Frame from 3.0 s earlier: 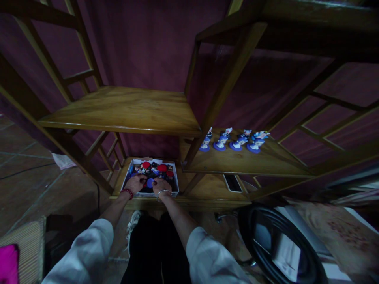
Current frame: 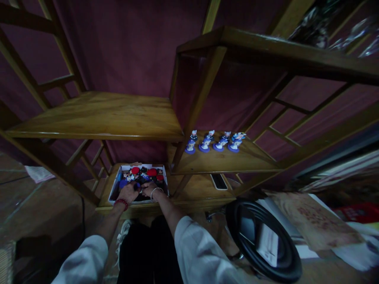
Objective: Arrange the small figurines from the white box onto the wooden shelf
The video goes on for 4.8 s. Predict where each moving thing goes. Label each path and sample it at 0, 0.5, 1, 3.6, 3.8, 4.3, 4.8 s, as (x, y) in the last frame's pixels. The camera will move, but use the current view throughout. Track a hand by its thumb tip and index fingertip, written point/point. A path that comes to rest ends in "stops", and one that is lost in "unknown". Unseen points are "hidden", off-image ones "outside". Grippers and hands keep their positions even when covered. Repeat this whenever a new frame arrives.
left hand: (139, 188)/(138, 186) (141, 190)/(142, 187) (146, 186)/(145, 181) (149, 190)/(146, 186) (148, 191)/(146, 184) (147, 191)/(148, 190) (131, 185)/(126, 181)
right hand: (141, 190)/(139, 189) (144, 189)/(143, 188) (146, 184)/(148, 179) unknown

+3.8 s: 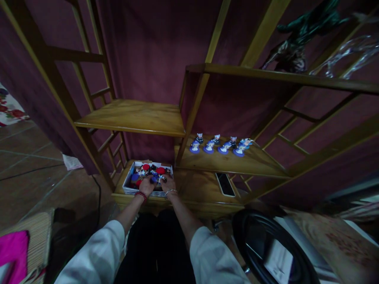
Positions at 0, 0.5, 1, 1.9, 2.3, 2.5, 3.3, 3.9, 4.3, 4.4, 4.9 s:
left hand: (155, 184)/(155, 178) (155, 185)/(156, 184) (142, 178)/(138, 174) (144, 179)/(140, 175) stops

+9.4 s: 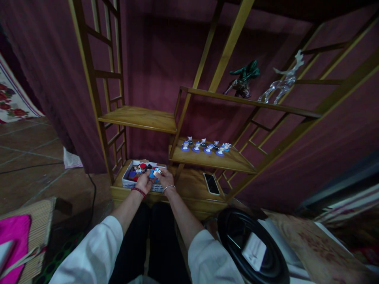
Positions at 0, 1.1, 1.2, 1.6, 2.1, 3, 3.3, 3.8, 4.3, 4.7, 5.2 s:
white figurine with light blue base: (155, 173) (154, 172) (154, 172) (154, 172) (154, 174) (156, 177) (156, 178) (158, 178) (160, 178) (161, 178) (161, 182)
left hand: (151, 170)/(152, 169) (151, 174)/(152, 169) (150, 174)/(151, 170) (151, 173)/(152, 171) (151, 174)/(152, 172) (154, 176)/(155, 174) (155, 177)/(156, 175) (156, 178)/(158, 176) (157, 178)/(158, 176) stops
right hand: (157, 173)/(157, 169) (156, 173)/(156, 168) (155, 173)/(155, 168) (156, 173)/(154, 168) (155, 175)/(153, 170) (158, 177)/(152, 175) (159, 178)/(153, 175) (160, 179)/(155, 173) (161, 178)/(159, 173) (162, 178)/(160, 173) (162, 180)/(156, 178)

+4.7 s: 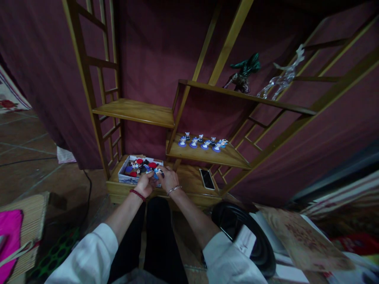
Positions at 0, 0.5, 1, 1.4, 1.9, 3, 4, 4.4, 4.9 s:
white figurine with light blue base: (158, 173) (158, 176) (158, 177) (162, 172) (180, 174) (227, 165) (237, 153) (234, 151) (232, 150)
left hand: (155, 173)/(155, 171) (156, 175)/(156, 172) (156, 175)/(157, 172) (159, 173)/(161, 170) (176, 175)/(179, 173) (222, 165)/(224, 165) (232, 164)/(236, 159) (232, 163)/(233, 157) (230, 161)/(232, 157)
right hand: (159, 173)/(157, 168) (159, 175)/(153, 172) (160, 176)/(154, 170) (163, 178)/(163, 164) (179, 183)/(181, 168) (224, 170)/(227, 160) (233, 158)/(236, 150) (231, 156)/(234, 149) (229, 155)/(231, 147)

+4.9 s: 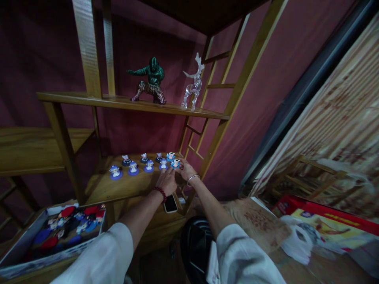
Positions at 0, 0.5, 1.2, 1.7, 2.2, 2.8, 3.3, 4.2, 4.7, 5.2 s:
left hand: (174, 179)/(176, 173) (175, 179)/(177, 173) (175, 179)/(177, 175) (175, 179)/(176, 176) (174, 178)/(176, 176) (175, 179)/(176, 174) (175, 179)/(177, 175) (168, 196)/(178, 191) (152, 216)/(165, 205) (117, 238)/(127, 232)

